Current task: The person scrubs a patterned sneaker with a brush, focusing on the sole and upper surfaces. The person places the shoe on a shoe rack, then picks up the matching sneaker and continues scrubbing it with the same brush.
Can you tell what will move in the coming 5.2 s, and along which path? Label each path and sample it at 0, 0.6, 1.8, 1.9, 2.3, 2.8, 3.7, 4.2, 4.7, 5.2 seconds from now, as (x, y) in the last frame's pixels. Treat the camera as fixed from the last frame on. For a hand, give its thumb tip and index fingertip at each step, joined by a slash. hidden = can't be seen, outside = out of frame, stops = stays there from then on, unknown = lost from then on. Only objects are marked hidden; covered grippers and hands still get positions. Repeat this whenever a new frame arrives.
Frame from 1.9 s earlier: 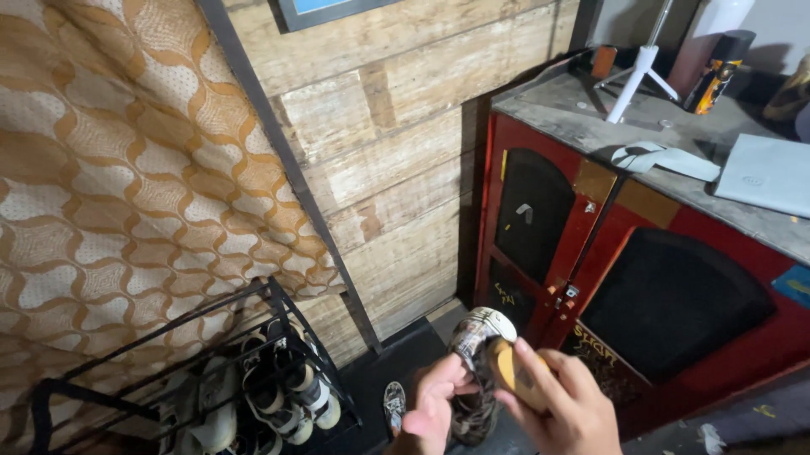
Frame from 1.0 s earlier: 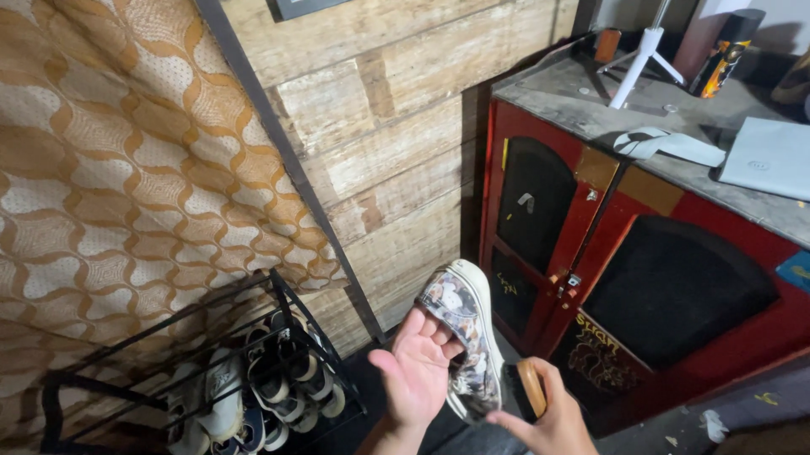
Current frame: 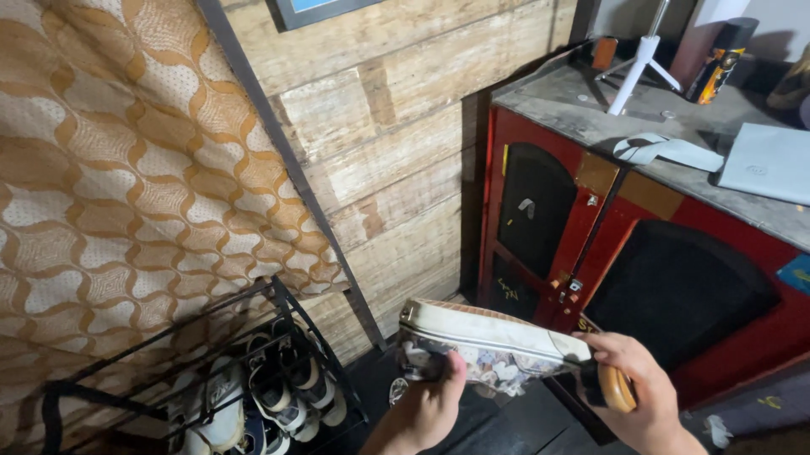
patterned sneaker: (491, 350) (472, 343) (465, 346) (469, 341) (464, 341) (475, 342) (495, 344) (506, 341) (490, 343) (465, 335)
wooden shoe brush: (609, 385) (533, 375) (564, 355) (525, 380) (581, 336) (561, 356) (629, 337) (647, 349) (635, 363) (616, 352)
left hand: (459, 357)/(465, 337) (472, 376)/(443, 347) (424, 387)/(422, 381) (435, 386)/(417, 387) (411, 372)/(449, 348) (415, 364)/(446, 347) (411, 340)/(457, 341) (396, 346)/(447, 349) (440, 376)/(451, 309) (417, 327)/(429, 296)
right hand: (574, 380)/(598, 353) (535, 402)/(547, 357) (548, 381)/(577, 345) (520, 407)/(535, 372) (564, 357)/(587, 331) (543, 380)/(558, 351) (582, 348)/(615, 298) (600, 340)/(634, 314) (595, 350)/(624, 323) (622, 372)/(634, 324)

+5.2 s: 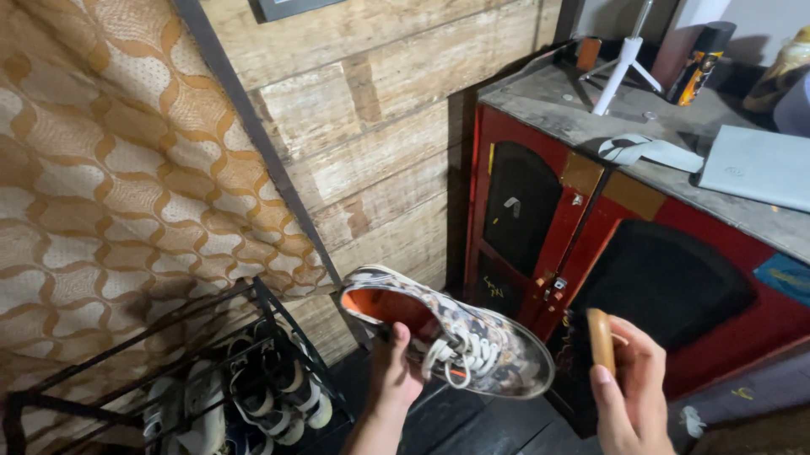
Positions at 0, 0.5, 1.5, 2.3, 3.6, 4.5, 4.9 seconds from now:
patterned sneaker: (448, 334) (442, 327) (445, 337) (441, 331) (457, 321) (482, 338) (504, 340)
wooden shoe brush: (596, 350) (499, 400) (555, 359) (517, 381) (512, 370) (610, 350) (637, 347)
left hand: (399, 326)/(411, 295) (398, 313)/(410, 298) (400, 325)/(413, 313) (398, 332)/(410, 312) (410, 334)/(437, 313) (431, 352)/(458, 332) (400, 343)/(452, 320)
right hand: (601, 370)/(613, 322) (506, 433)/(508, 394) (544, 379)/(564, 346) (509, 406)/(526, 365) (515, 395)/(530, 350) (582, 358)/(628, 335) (603, 352)/(650, 332)

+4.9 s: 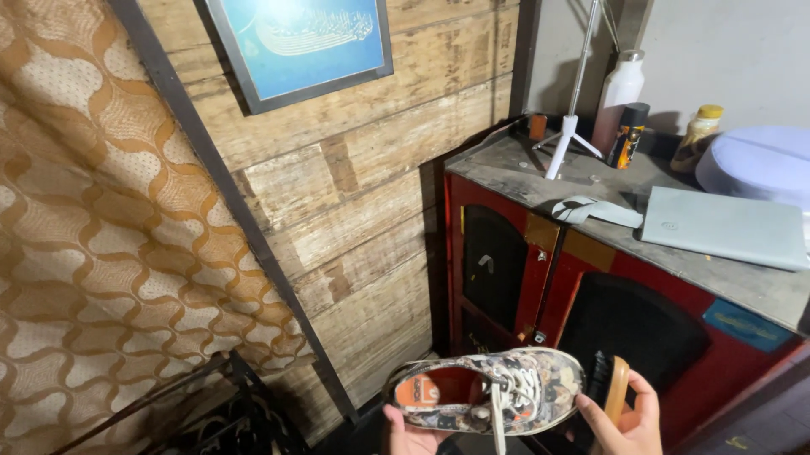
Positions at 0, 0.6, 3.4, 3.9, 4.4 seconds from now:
patterned sneaker: (486, 393) (499, 387) hidden hidden (438, 248)
wooden shoe brush: (611, 391) (613, 363) (467, 272) (479, 249) (496, 228)
left hand: (383, 403)/(435, 376) (430, 422)/(413, 355) unknown
right hand: (581, 398)/(621, 374) (590, 369)/(620, 341) (477, 281)/(478, 259) (481, 261)/(486, 232) (490, 248)/(504, 206)

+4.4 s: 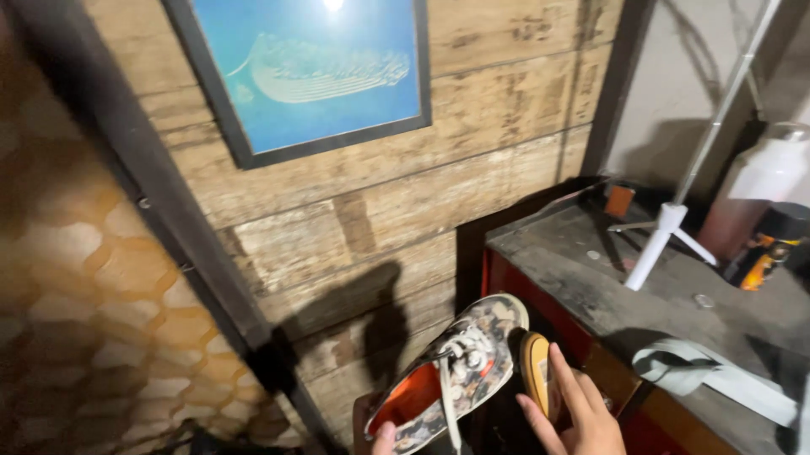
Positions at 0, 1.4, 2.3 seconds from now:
patterned sneaker: (448, 373) outside outside
wooden shoe brush: (537, 375) (428, 446) outside
left hand: (391, 426)/(388, 398) outside outside
right hand: (523, 403)/(555, 344) outside/(439, 404) outside

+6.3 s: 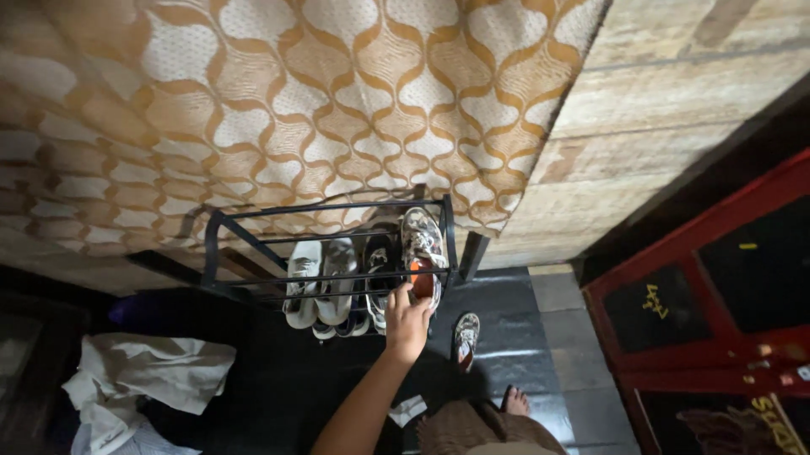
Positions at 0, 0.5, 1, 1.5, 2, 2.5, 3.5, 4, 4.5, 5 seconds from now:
patterned sneaker: (423, 255) (581, 272) stops
patterned sneaker: (466, 340) (466, 340) (466, 340) (466, 340) (466, 340) (513, 379) outside (729, 452) (728, 371) (735, 353)
wooden shoe brush: hidden (630, 449) (586, 417) outside (520, 452) (495, 440) outside outside (802, 407) outside
left hand: (430, 310)/(431, 302) (429, 383)/(427, 372) outside outside outside outside outside/(636, 422) outside/(659, 407) (672, 436)/(644, 372) (651, 423)/(616, 345)

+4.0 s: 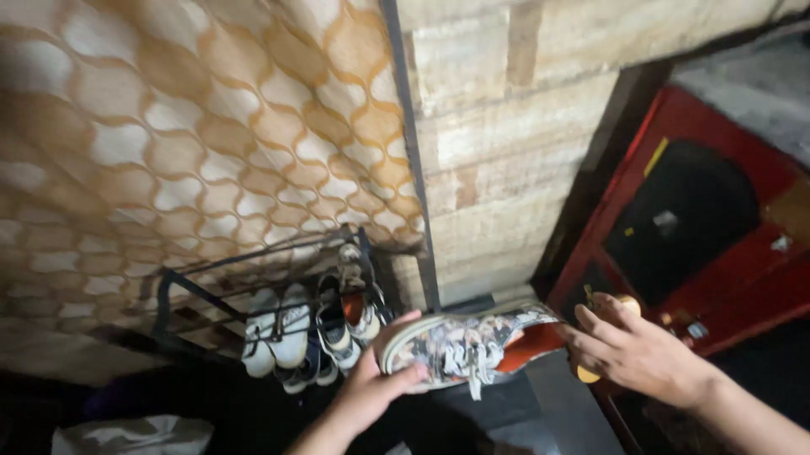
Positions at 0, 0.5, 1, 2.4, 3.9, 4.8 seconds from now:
patterned sneaker: (471, 346) (479, 291) (489, 279) (457, 277) (448, 299) (450, 304)
wooden shoe brush: (605, 336) (561, 321) (575, 288) (469, 307) (518, 259) (525, 263)
left hand: (425, 370)/(418, 316) (434, 339)/(418, 296) (449, 343)/(433, 289) (435, 329)/(423, 310) (420, 355)/(412, 323) (416, 369)/(411, 319)
right hand: (596, 356)/(570, 340) (538, 335)/(541, 299) (540, 294)/(532, 257) (475, 336)/(478, 300) (527, 287)/(542, 238) (531, 287)/(541, 238)

